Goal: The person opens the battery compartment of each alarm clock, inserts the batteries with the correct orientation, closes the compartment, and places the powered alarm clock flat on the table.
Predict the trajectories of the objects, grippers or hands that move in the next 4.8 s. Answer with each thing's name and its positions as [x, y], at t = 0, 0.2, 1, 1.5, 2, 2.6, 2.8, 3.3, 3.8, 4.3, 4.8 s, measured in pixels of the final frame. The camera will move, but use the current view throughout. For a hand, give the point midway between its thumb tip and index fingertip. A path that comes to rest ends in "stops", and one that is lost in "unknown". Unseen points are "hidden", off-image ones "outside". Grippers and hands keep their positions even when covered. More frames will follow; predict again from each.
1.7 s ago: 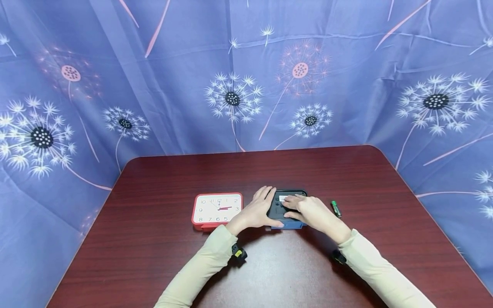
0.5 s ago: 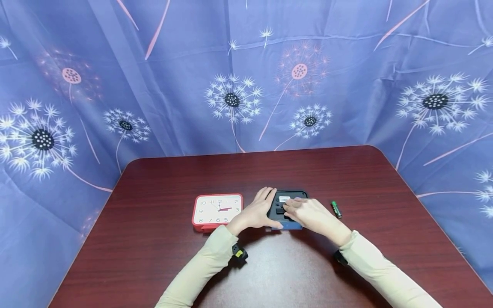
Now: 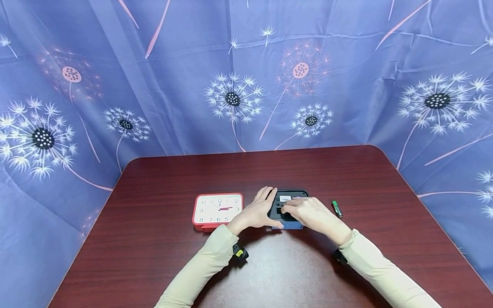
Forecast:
black battery cover: [283, 210] [284, 209] [288, 203] [300, 192] [313, 189] [317, 199] [318, 202] [317, 210] [316, 212] [317, 213] [320, 216]
right hand: [290, 212] [289, 213] [297, 204] [307, 196] [317, 190] [328, 203] [328, 207] [325, 215] [322, 217] [321, 216] [330, 206]

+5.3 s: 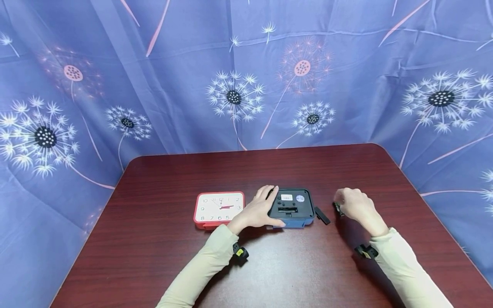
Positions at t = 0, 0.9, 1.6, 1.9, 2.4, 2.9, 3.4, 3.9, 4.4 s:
green battery: [337, 208] [335, 201] [325, 190] [321, 190] [313, 192] [296, 198] [293, 205] [293, 207] [291, 209]
right hand: [341, 204] [341, 201] [326, 188] [322, 188] [314, 191] [297, 198] [294, 203] [296, 207] [294, 209]

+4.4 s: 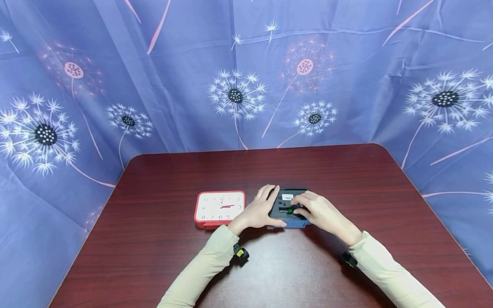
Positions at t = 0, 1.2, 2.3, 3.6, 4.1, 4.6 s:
right hand: [296, 209] [297, 208] [296, 208] [299, 208] [299, 208] [312, 198]

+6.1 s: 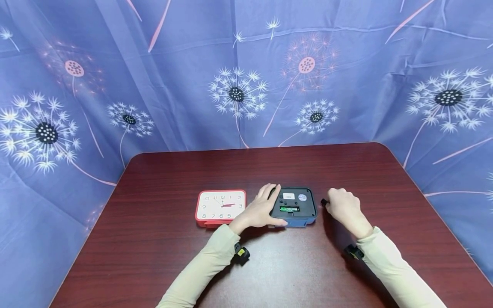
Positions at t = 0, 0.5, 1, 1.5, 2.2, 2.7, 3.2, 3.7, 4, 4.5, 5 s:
black battery cover: [324, 202] [313, 188] [299, 197] [290, 205] [285, 208] stops
right hand: [333, 206] [319, 189] [304, 196] [295, 207] [292, 213] [292, 214] [293, 212] [298, 213] stops

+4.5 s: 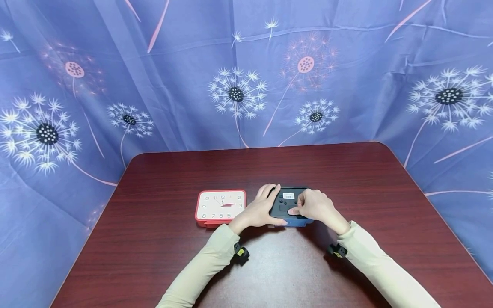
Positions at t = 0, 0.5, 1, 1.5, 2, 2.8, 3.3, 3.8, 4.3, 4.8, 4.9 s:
right hand: [299, 213] [299, 212] [299, 213] [303, 202] [307, 204] stops

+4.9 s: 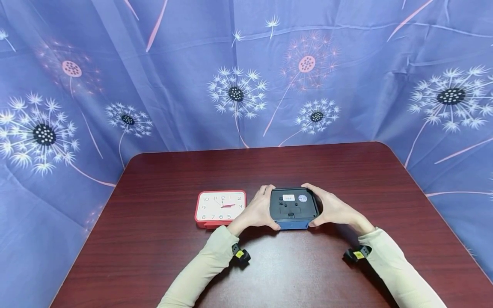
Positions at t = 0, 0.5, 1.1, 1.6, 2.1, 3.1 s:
right hand: [306, 208] [307, 206] [310, 202] [314, 200] [312, 200] [313, 196]

